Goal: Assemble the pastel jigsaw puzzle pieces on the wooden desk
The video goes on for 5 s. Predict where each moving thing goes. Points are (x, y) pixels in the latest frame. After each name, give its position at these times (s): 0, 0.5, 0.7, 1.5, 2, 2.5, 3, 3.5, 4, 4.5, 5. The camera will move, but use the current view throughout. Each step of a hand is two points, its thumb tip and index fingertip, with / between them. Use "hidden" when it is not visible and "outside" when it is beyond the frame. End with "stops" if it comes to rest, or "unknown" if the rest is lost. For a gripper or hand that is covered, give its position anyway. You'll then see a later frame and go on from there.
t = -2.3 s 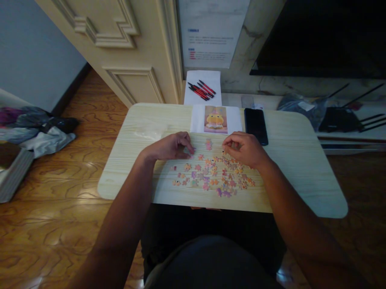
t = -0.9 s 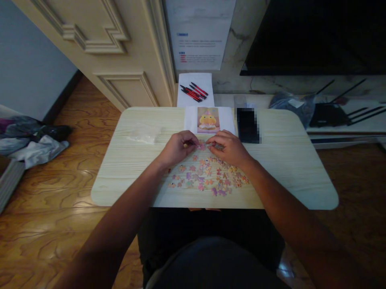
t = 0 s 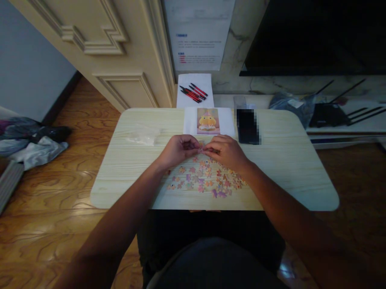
left hand: (202, 153)/(199, 150) (198, 153)/(199, 151) (197, 151)/(198, 152) (195, 150)/(197, 152) (195, 149)/(196, 151) (194, 149)/(196, 150) (194, 149)/(195, 150) (194, 149)/(195, 150) (195, 149)/(195, 150) stops

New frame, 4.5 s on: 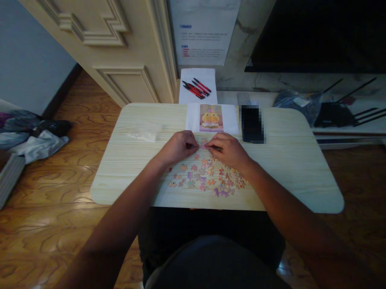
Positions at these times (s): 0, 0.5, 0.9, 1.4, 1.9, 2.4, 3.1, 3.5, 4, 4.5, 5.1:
small purple puzzle piece: (199, 146) (201, 147) (202, 147) (200, 144) (191, 141) (191, 145) (188, 146) (188, 148) hidden hidden hidden
left hand: (197, 147)/(198, 151) (200, 147)/(200, 152) (200, 147)/(201, 152) (199, 145)/(201, 147) (189, 143)/(190, 143) (191, 148)/(191, 146) (187, 151)/(188, 147) (188, 153)/(188, 149) (187, 153)/(190, 149) (188, 152)/(189, 148) (200, 138)/(204, 135)
right hand: (208, 147)/(204, 149) (208, 148)/(204, 150) (208, 148)/(204, 150) (208, 146)/(206, 145) (220, 142)/(219, 144) (223, 147)/(219, 148) (224, 144)/(220, 144) (229, 144)/(225, 146) (229, 156)/(228, 151) (228, 157)/(229, 156) (214, 145)/(213, 144)

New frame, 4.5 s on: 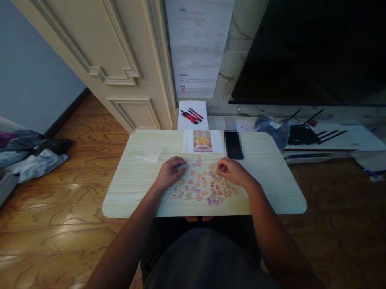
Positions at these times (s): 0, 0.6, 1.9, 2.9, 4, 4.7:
left hand: (186, 168)/(186, 165) (195, 156)/(198, 154) (194, 162)/(199, 156) stops
right hand: (217, 172)/(218, 170) (206, 162)/(205, 161) (205, 164)/(206, 158) (208, 165)/(207, 159) (207, 166)/(204, 161) (207, 166)/(204, 160)

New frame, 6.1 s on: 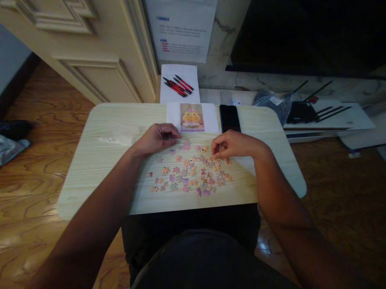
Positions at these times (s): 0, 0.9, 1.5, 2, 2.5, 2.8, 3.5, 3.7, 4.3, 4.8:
right hand: (213, 159)/(214, 158) (207, 167)/(208, 165) (207, 164)/(205, 162) (207, 166)/(202, 165) (206, 164)/(206, 164) (206, 160)/(206, 160) (207, 161)/(206, 160) (211, 166)/(211, 165) (223, 164)/(222, 163) (230, 170)/(229, 167)

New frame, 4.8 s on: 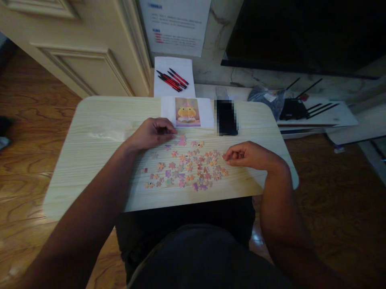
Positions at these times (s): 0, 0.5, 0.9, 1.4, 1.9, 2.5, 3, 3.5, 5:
right hand: (226, 164)/(225, 162) (226, 175)/(226, 170) (226, 171)/(226, 173) (223, 168)/(221, 168) (225, 167)/(225, 169) (222, 167)/(221, 169) (202, 172)/(202, 172) (182, 182)/(182, 181) (210, 150)/(210, 147)

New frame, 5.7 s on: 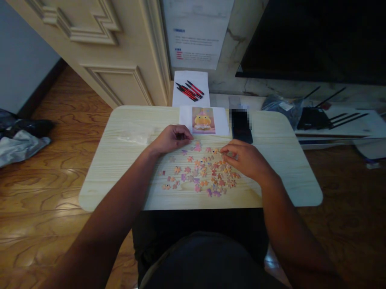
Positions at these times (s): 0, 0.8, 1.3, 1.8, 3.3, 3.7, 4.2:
right hand: (224, 156)/(219, 154) (200, 170)/(200, 171) (202, 170)/(201, 169) (200, 165)/(199, 166) (210, 151)/(208, 153) (210, 151)/(208, 152) (211, 150)/(210, 150)

